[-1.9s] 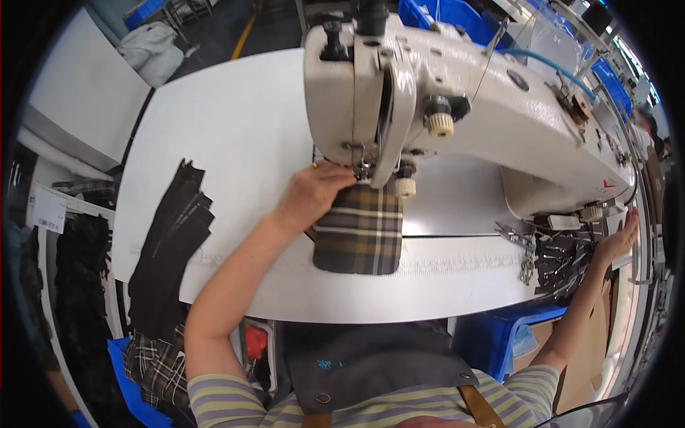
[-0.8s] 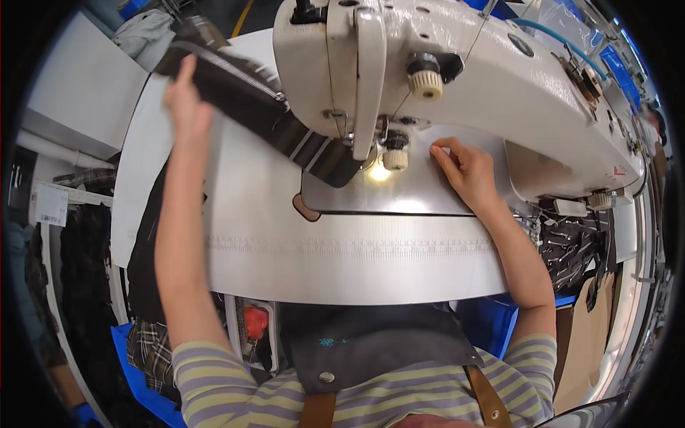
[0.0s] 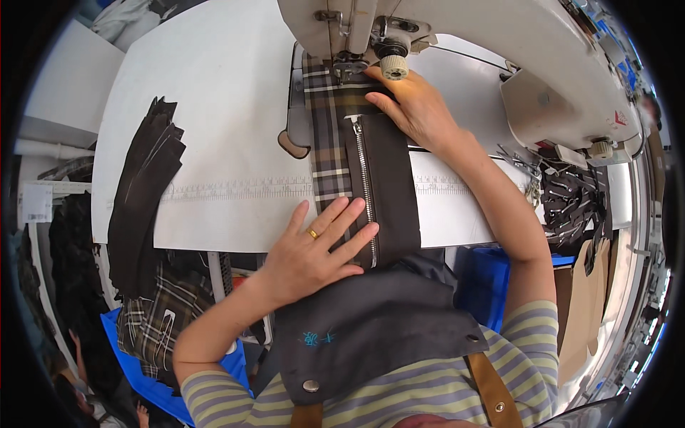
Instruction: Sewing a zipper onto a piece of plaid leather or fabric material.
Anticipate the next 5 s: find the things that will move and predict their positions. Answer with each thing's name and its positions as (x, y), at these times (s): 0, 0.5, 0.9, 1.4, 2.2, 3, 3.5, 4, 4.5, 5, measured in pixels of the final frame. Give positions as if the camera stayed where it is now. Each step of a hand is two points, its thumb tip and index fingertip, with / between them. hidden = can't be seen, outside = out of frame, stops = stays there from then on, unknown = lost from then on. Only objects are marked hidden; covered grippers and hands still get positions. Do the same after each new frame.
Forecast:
plaid fabric panel with zipper: (362, 171) (360, 179) (348, 201) (166, 158) (169, 176) (170, 181) (178, 181) (216, 129) (257, 128) (260, 130)
left hand: (351, 271)/(372, 228) (340, 270)/(358, 234) (330, 273)/(345, 245) (119, 180)/(132, 158) (110, 203)/(126, 149) (117, 207)/(131, 154) (112, 205)/(133, 150) (146, 145)/(193, 111) (220, 144)/(224, 119) (218, 150)/(224, 121)
right hand: (371, 96)/(370, 69) (422, 293)/(422, 276) (364, 331)/(380, 320) (356, 147)/(344, 136) (259, 189)/(239, 162) (260, 200)/(234, 174) (259, 179)/(243, 142) (275, 132)/(305, 149) (315, 127)/(303, 137) (320, 131)/(303, 137)

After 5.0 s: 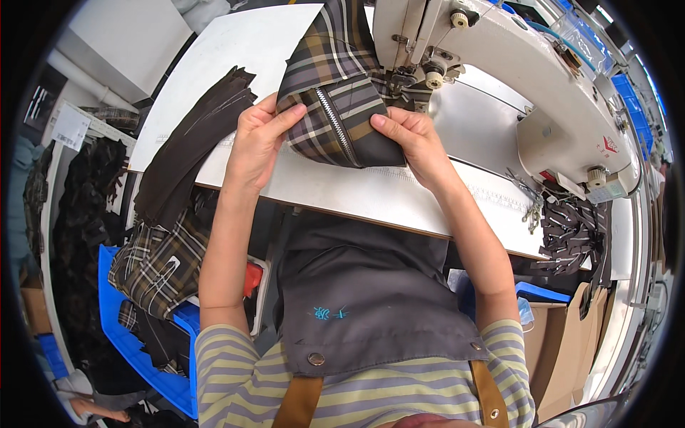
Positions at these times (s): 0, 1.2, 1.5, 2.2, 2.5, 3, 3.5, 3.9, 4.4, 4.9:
plaid fabric panel with zipper: (332, 105) (307, 99) (306, 99) (315, 105) (312, 103) (312, 101) (312, 102) (329, 113) (331, 119) (332, 123)
left hand: (299, 106)/(308, 90) (276, 87)/(270, 77) (271, 88)/(271, 79) (316, 112)/(311, 96) (316, 116)/(312, 97) (313, 116)/(307, 92) (302, 112)/(297, 89) (302, 110)/(299, 93) (308, 120)/(308, 109) (301, 129)/(301, 140)
right hand: (374, 118)/(359, 123) (361, 123)/(367, 132) (355, 136)/(353, 131) (350, 141)/(352, 133) (352, 141)/(350, 130) (360, 136)/(368, 123) (381, 129)/(378, 117) (394, 125)/(400, 127) (391, 120)/(396, 126) (386, 125)/(395, 125)

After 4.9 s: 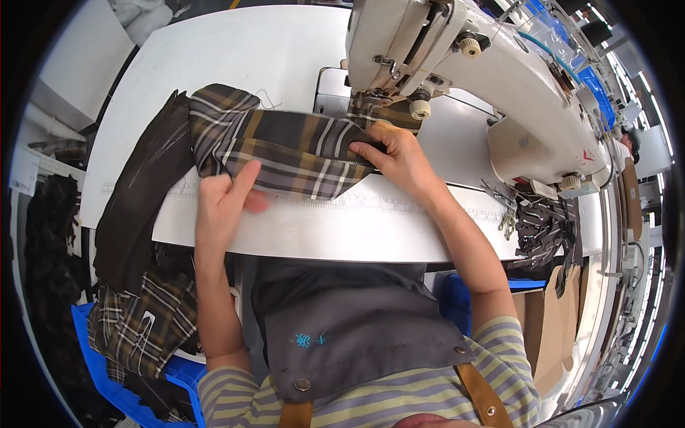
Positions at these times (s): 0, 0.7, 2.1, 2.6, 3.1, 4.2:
plaid fabric panel with zipper: (291, 150) (300, 173) (312, 181) (298, 215) (293, 217) (369, 185)
metal thread snips on a cord: (498, 195) (498, 195) (498, 195) (498, 195) (493, 192) (418, 151)
left hand: (260, 168)/(261, 180) (364, 107)/(362, 100) (338, 133)/(335, 122) (317, 204)/(308, 201) (303, 197)/(306, 194) (360, 224)/(369, 208)
right hand: (353, 148)/(362, 145) (349, 151)/(346, 140) (354, 147)/(352, 155) (374, 154)/(364, 150) (493, 197)/(494, 181) (391, 153)/(385, 129)

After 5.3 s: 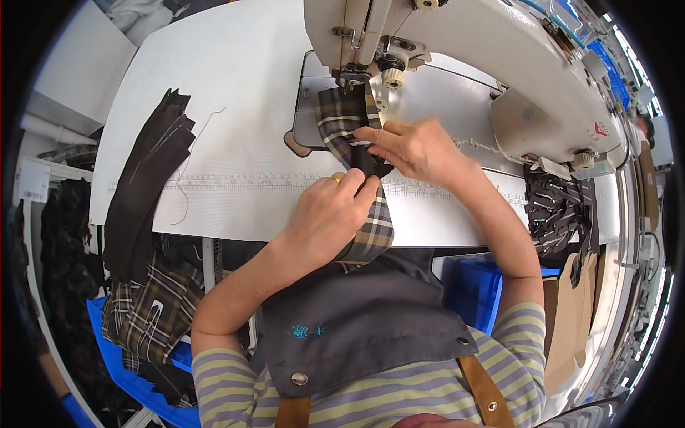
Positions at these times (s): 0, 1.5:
plaid fabric panel with zipper: (361, 166) (232, 246)
metal thread snips on a cord: (369, 144) (332, 208)
left hand: (354, 204)/(371, 177) (190, 273)/(197, 258)
right hand: (377, 152)/(365, 133) (327, 218)/(344, 206)

